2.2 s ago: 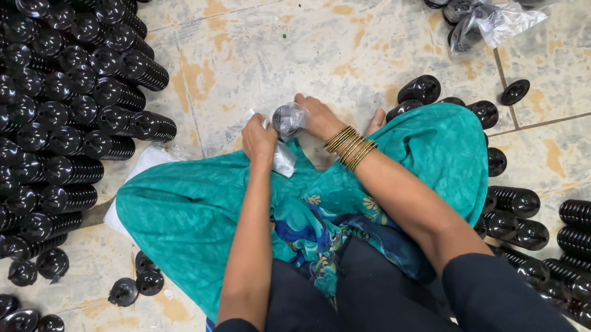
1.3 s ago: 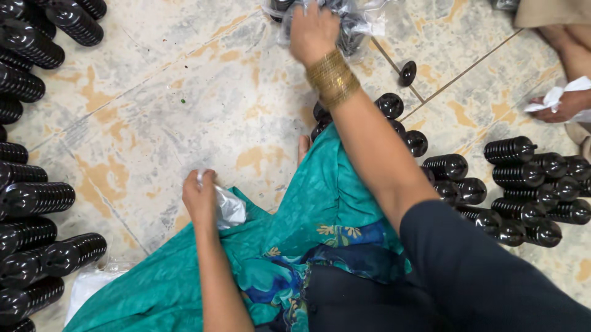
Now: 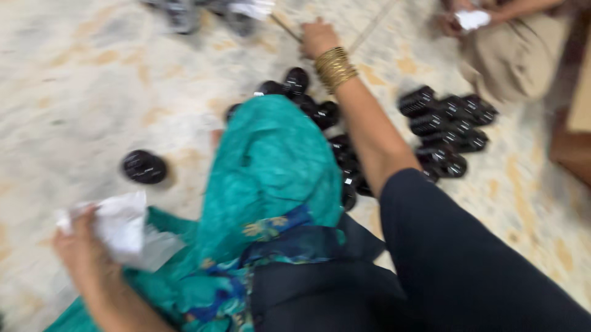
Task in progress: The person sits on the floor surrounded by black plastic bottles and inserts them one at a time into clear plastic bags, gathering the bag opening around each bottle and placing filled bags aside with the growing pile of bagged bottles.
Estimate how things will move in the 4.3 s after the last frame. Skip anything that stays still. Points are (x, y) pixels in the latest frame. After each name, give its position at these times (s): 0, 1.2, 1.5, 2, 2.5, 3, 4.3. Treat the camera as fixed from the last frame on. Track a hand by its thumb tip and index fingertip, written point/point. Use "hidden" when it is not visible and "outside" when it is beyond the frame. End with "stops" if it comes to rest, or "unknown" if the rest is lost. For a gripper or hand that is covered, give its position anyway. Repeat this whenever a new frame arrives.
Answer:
black round plastic cap: (309, 39) (427, 96) (429, 96) hidden hidden hidden hidden
bunch of clear plastic bags: (120, 231) (110, 240) (108, 240) (113, 236) (129, 248) (110, 226) (123, 230)
left hand: (91, 211)/(89, 210) (82, 222)/(78, 220) (78, 221)/(79, 219) (70, 216)/(80, 211) (93, 210)/(74, 208) (74, 202)/(74, 199) (66, 204)/(83, 201)
right hand: (300, 51)/(299, 24) (430, 102)/(431, 90) (431, 97)/(428, 87) (414, 91)/(416, 70) (129, 137)/(117, 102) (85, 167)/(84, 157) (87, 169)/(88, 179)

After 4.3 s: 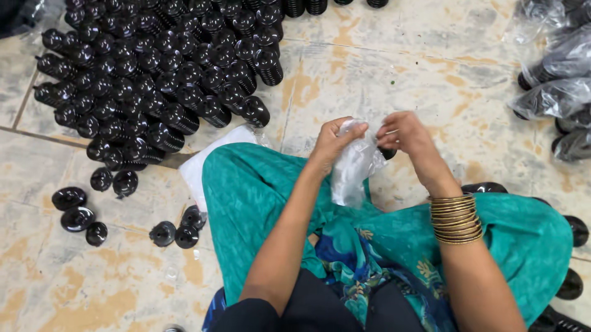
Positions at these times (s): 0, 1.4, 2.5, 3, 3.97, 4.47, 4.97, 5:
black ribbed plastic bottle: (387, 148) (387, 148) (361, 154) (363, 161) (360, 156) (362, 160) (365, 162) (366, 163)
bunch of clear plastic bags: (354, 166) (367, 177) (352, 177) (341, 181) (342, 186) (342, 178) (344, 183) (343, 187)
clear plastic bag: hidden (377, 161) (361, 156) (366, 164) (362, 160) (362, 162) stops
left hand: (363, 127)/(363, 133) (374, 146)/(368, 141) (362, 131)/(360, 133) (351, 148)/(351, 150) (348, 146)/(339, 141) (349, 140)/(342, 139) (353, 151)/(348, 148) (352, 152)/(347, 149)
right hand: (401, 128)/(389, 130) (399, 150)/(390, 136) (383, 156)/(376, 145) (378, 157)/(377, 147) (374, 163)/(374, 149) (377, 166)/(380, 156) (384, 163)/(378, 146) (385, 164)/(379, 144)

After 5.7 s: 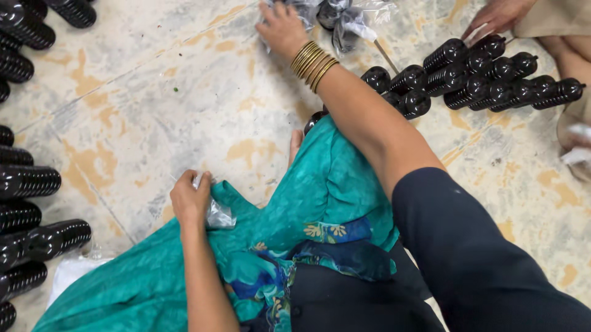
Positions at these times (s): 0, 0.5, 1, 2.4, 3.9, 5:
black ribbed plastic bottle: (283, 20) (297, 35) (297, 35) hidden hidden hidden
black ribbed plastic bottle: hidden hidden hidden (347, 141) (340, 154) (340, 154)
bunch of clear plastic bags: (217, 211) (207, 201) (216, 173) (298, 219) (323, 190) (330, 181)
clear plastic bag: (283, 22) (300, 36) (300, 36) hidden hidden hidden
left hand: (207, 173)/(194, 173) (187, 160)/(199, 170) (202, 128)/(207, 134) (292, 204)/(286, 201) (322, 155)/(317, 160) (323, 154)/(321, 154)
right hand: (252, 37)/(236, 22) (410, 131)/(413, 104) (366, 212)/(393, 175) (336, 151)/(340, 129) (337, 162)/(334, 164) (350, 163)/(341, 141)

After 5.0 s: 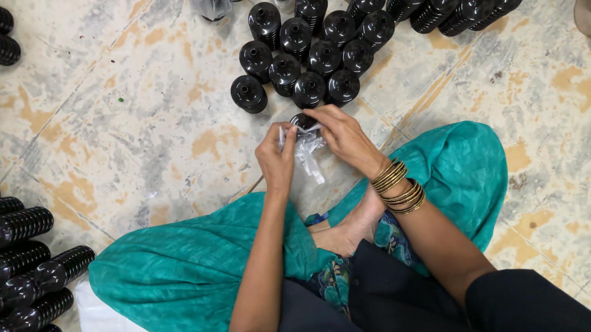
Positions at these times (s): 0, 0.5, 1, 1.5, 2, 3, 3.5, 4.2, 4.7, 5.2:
black ribbed plastic bottle: (303, 124) (303, 136) (301, 145) (302, 163) (307, 155) (309, 159) (258, 162) (189, 18) (176, 22) (176, 22)
black ribbed plastic bottle: (308, 90) (308, 90) (308, 90) (308, 90) (308, 90) (308, 90) (308, 90) (307, 89) (294, 116) (295, 122)
bunch of clear plastic bags: (307, 155) (299, 175) (297, 173) (283, 207) (290, 204) (295, 198) (260, 222) (232, 97) (279, 144) (298, 150)
clear plastic bag: (305, 143) (302, 144) (301, 154) (312, 172) (315, 161) (315, 161) (261, 163) (190, 15) (176, 26) (176, 26)
left hand: (293, 127)/(291, 128) (283, 124)/(284, 127) (288, 128)/(285, 137) (283, 166)/(281, 160) (285, 159)/(279, 154) (286, 159)/(281, 152) (260, 185)/(251, 182) (224, 63)/(199, 45) (243, 118)/(259, 120) (275, 125)/(285, 134)
right hand: (324, 129)/(306, 108) (321, 129)/(303, 115) (317, 139)/(303, 129) (324, 154)/(305, 137) (321, 148)/(308, 127) (320, 149)/(313, 133) (318, 151)/(314, 140) (307, 111)/(296, 84) (297, 126)/(289, 111) (292, 144)/(297, 130)

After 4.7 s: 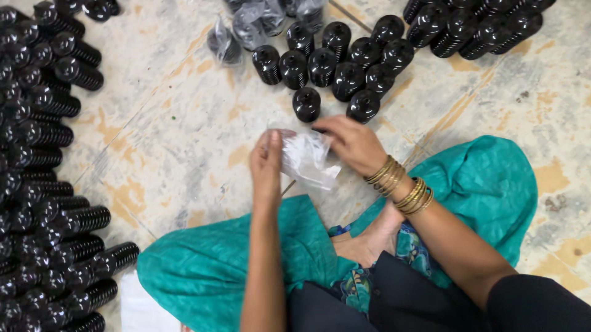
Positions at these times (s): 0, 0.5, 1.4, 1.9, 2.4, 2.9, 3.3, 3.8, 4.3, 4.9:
black ribbed plastic bottle: (320, 132) (321, 136) (321, 136) (321, 136) (321, 136) (321, 136) (321, 136) (315, 146) (318, 154) (306, 154)
bunch of clear plastic bags: (306, 158) (324, 164) (328, 170) (338, 166) (338, 206) (329, 174) (324, 174) (319, 180) (313, 187) (298, 188)
clear plastic bag: hidden hidden hidden hidden (357, 184) (330, 158) (323, 159) (322, 159) (334, 148) (305, 153)
left hand: (275, 133)/(289, 135) (302, 140)/(312, 149) (311, 143)/(311, 153) (319, 153)/(327, 162) (336, 176)/(340, 184) (311, 146)/(312, 145) (311, 139)/(310, 140) (302, 140)/(301, 143) (300, 159)/(298, 154) (285, 158)/(280, 157)
right hand: (323, 141)/(316, 128) (318, 158)/(323, 146) (328, 144)/(331, 153) (343, 133)/(341, 145) (364, 142)/(361, 150) (340, 131)/(327, 111) (333, 135)/(324, 128) (334, 141)/(322, 131) (329, 151)/(323, 135) (336, 150)/(331, 136)

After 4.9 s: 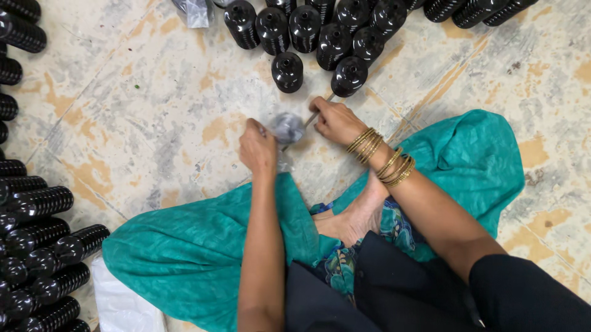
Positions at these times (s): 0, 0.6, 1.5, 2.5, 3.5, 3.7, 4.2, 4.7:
black ribbed plastic bottle: (287, 128) (212, 39) outside hidden hidden hidden hidden hidden
black ribbed plastic bottle: (349, 77) (349, 77) (323, 111) (315, 123) (315, 123) (315, 123) (315, 123) (315, 135)
bunch of clear plastic bags: (280, 164) (252, 107) (287, 142) (314, 134) (335, 158) (328, 157) (318, 143) (314, 151)
clear plastic bag: (286, 127) (208, 30) outside hidden hidden hidden hidden hidden
left hand: (265, 132)/(260, 132) (228, 57)/(205, 58) (266, 124)/(264, 106) (300, 120)/(299, 129) (311, 147)/(315, 156) (305, 138)/(308, 137) (301, 119)/(298, 119) (296, 122)/(299, 124)
right hand: (319, 124)/(314, 109) (308, 138)/(306, 127) (320, 119)/(320, 91) (315, 122)/(317, 126) (347, 135)/(340, 126) (341, 121)/(328, 104) (325, 120)/(314, 107) (329, 125)/(313, 116)

